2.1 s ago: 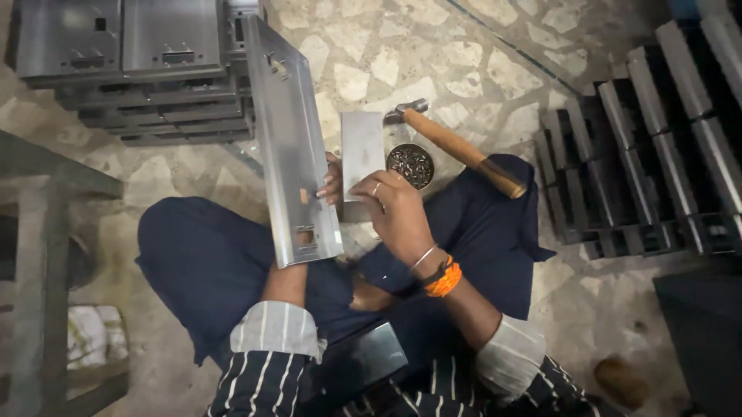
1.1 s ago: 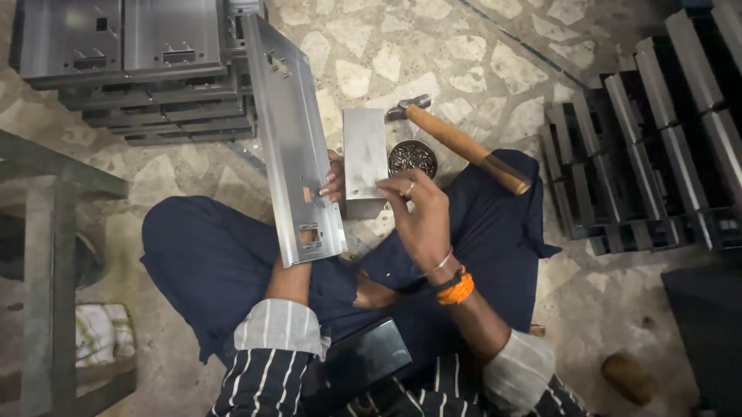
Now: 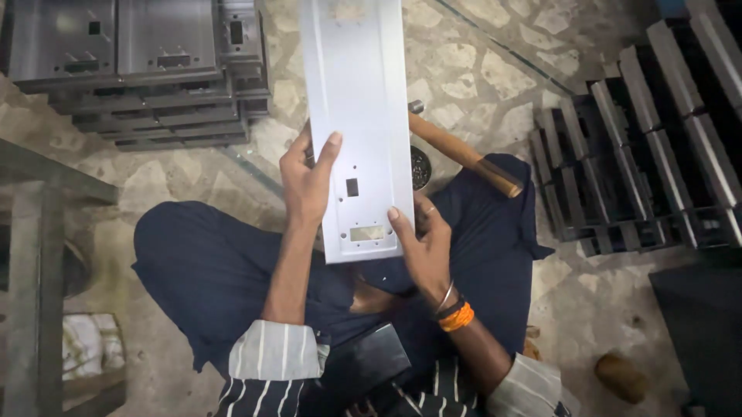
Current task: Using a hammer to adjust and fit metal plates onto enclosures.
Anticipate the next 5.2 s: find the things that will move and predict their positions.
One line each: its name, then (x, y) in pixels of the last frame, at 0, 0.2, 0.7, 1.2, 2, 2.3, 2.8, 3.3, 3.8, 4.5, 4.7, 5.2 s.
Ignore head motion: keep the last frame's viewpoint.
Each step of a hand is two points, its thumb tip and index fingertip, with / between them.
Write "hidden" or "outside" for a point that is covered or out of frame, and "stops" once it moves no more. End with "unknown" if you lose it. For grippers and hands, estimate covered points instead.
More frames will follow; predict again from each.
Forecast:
long silver metal plate with cutouts: (361, 125) (368, 138) (374, 138) (373, 138) (367, 147) (368, 147) (369, 147) (368, 146) (369, 149) stops
wooden-handled hammer: (457, 151) (457, 151) (457, 151) (457, 151) (457, 151) (457, 151) (457, 151) (457, 151) (457, 151) (453, 148) (455, 129) (424, 195)
left hand: (335, 136)/(326, 117) (339, 145)/(329, 126) (357, 149)/(331, 113) (359, 154)/(333, 111) (348, 163)/(328, 122) (349, 163)/(328, 122) (349, 163)/(329, 121) (348, 162)/(326, 122) (349, 164)/(329, 123) (338, 155)/(326, 124) (341, 157)/(326, 124) (350, 155)/(331, 124)
right hand: (394, 212)/(397, 192) (397, 213)/(398, 200) (403, 210)/(407, 196) (402, 209)/(405, 195) (402, 209)/(404, 199) (402, 209)/(404, 197) (402, 209)/(406, 198) (404, 207)/(405, 198) (404, 209)/(406, 201) (437, 148)/(441, 130) (445, 132)/(455, 122) (427, 219)/(446, 211)

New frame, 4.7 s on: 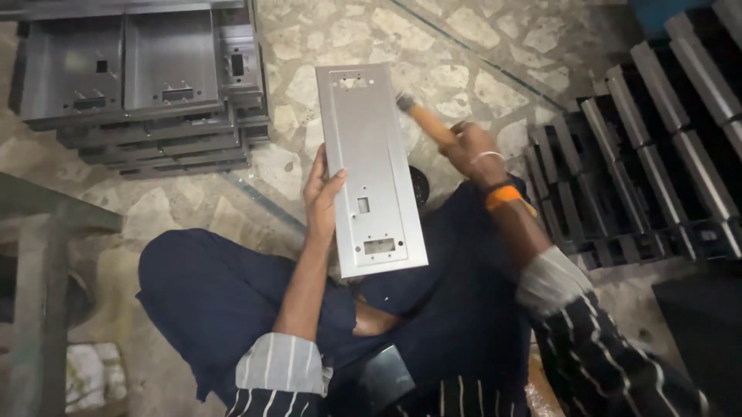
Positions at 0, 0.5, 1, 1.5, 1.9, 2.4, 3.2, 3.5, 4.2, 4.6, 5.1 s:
long silver metal plate with cutouts: (370, 170) (374, 164) (378, 162) (373, 160) (375, 160) (370, 155) (373, 153) (372, 153) (367, 159) (369, 153) (273, 75)
wooden-handled hammer: (452, 145) (425, 203) (511, 180) (573, 148) (455, 185) (460, 176) (441, 221) (450, 198) (438, 144) (443, 151) (443, 151)
left hand: (344, 174)/(328, 143) (353, 172)/(333, 142) (356, 171)/(338, 140) (351, 169)/(334, 140) (352, 170)/(334, 140) (350, 166)/(331, 136) (352, 166)/(334, 137) (352, 167)/(332, 138) (345, 166)/(325, 137) (342, 164)/(331, 132) (209, 174)/(245, 111)
right hand: (443, 148)/(452, 138) (429, 231)/(448, 222) (471, 222)/(472, 200) (502, 185)/(521, 163) (439, 224)/(458, 216) (437, 236)/(454, 223) (430, 257)/(448, 227) (440, 225)/(464, 221) (440, 148)/(440, 136) (410, 134)/(404, 121) (297, 97)/(294, 94)

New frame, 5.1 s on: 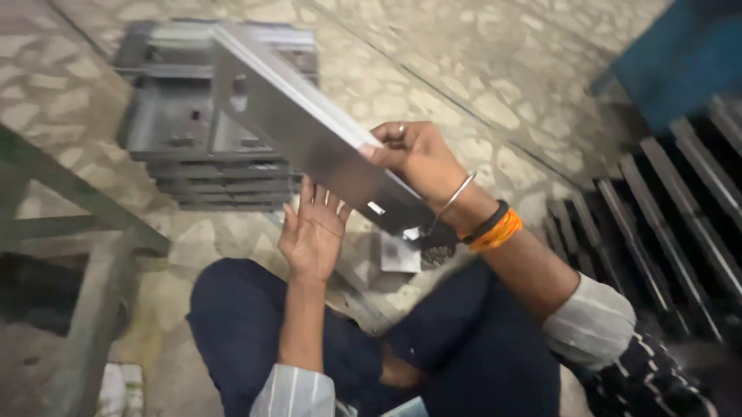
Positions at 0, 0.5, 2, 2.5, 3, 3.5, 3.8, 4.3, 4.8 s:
long silver metal plate with cutouts: (325, 137) (220, 118) (208, 97) stops
left hand: (283, 208)/(314, 161) (251, 210)/(271, 180) (343, 206)/(341, 188) (348, 215)/(353, 207) (348, 220)/(355, 217) (348, 219)/(356, 220) (346, 220)/(354, 222) (356, 227)/(355, 225) (359, 227)/(356, 223)
right hand: (365, 151)/(360, 150) (223, 146)/(225, 131) (400, 197)/(401, 195) (426, 245)/(426, 236) (419, 246)/(426, 226) (424, 239)/(430, 235) (425, 236)/(433, 234) (415, 241)/(413, 234) (406, 256)/(400, 234)

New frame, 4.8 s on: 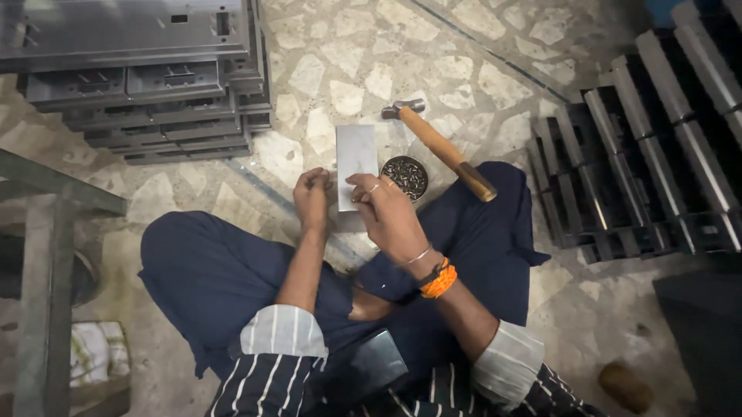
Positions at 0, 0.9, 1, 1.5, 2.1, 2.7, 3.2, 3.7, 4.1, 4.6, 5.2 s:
rectangular steel block: (356, 164) (356, 164) (356, 164) (356, 164) (356, 164) (360, 166) (364, 162) (363, 158) (380, 185) stops
left hand: (324, 174)/(322, 169) (326, 172)/(326, 168) (325, 173)/(326, 167) (325, 171)/(324, 167) (324, 179)/(323, 167) (367, 232)/(338, 159) (375, 220)/(330, 146) (374, 219)/(330, 145) (316, 190)/(328, 160) (437, 172)/(435, 155) (648, 161)/(665, 173)
right hand: (360, 205)/(351, 182) (347, 212)/(344, 203) (348, 212)/(341, 206) (353, 208)/(355, 188) (373, 206)/(374, 194) (366, 215)/(386, 170) (371, 215)/(385, 166) (368, 208)/(383, 163) (392, 203)/(401, 182) (659, 209)/(662, 214) (732, 233)/outside

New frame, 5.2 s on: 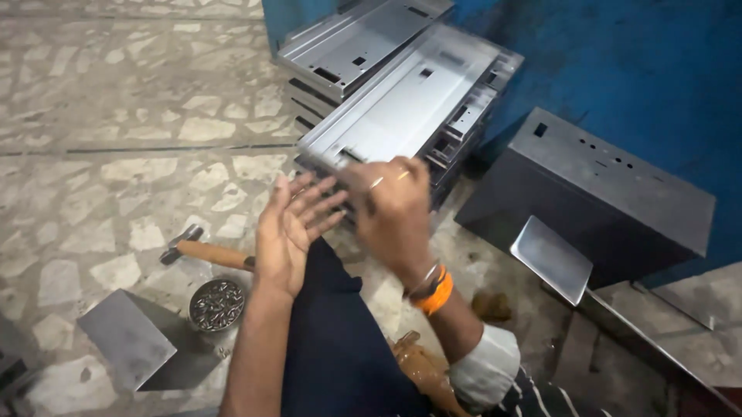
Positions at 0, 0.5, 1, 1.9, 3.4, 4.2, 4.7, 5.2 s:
long silver metal plate with cutouts: (400, 107) (366, 168) (334, 195) (99, 255) (132, 266) (139, 266) (137, 268) (127, 262)
left hand: (277, 182)/(311, 174) (291, 243)/(295, 221) (218, 338)/(251, 350) (52, 298)/(47, 289) (102, 304)/(69, 288) (103, 305)/(68, 288) (103, 304)/(66, 288) (114, 309)/(82, 294)
right hand: (354, 190)/(346, 171) (374, 225)/(352, 215) (213, 240)/(160, 257) (133, 306)/(135, 273) (160, 305)/(163, 276) (168, 301)/(169, 277) (166, 301)/(166, 280) (203, 249)/(211, 231)

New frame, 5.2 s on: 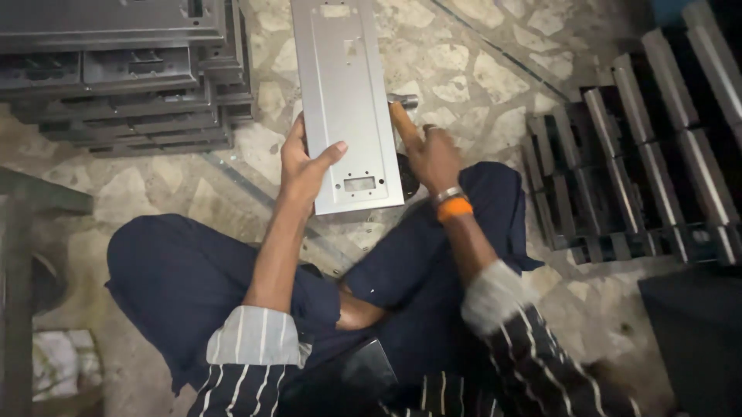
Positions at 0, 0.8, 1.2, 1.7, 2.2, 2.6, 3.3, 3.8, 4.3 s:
wooden-handled hammer: (413, 137) (457, 190) (447, 223) (636, 181) (587, 160) (436, 212) (544, 170) (417, 222) (432, 135)
right hand: (412, 140)/(427, 128) (431, 207)/(444, 210) (425, 255)/(435, 247) (523, 209)/(527, 201) (496, 213)/(500, 215) (417, 242)/(437, 241) (500, 213)/(500, 215) (403, 236)/(421, 249) (436, 154)/(441, 132)

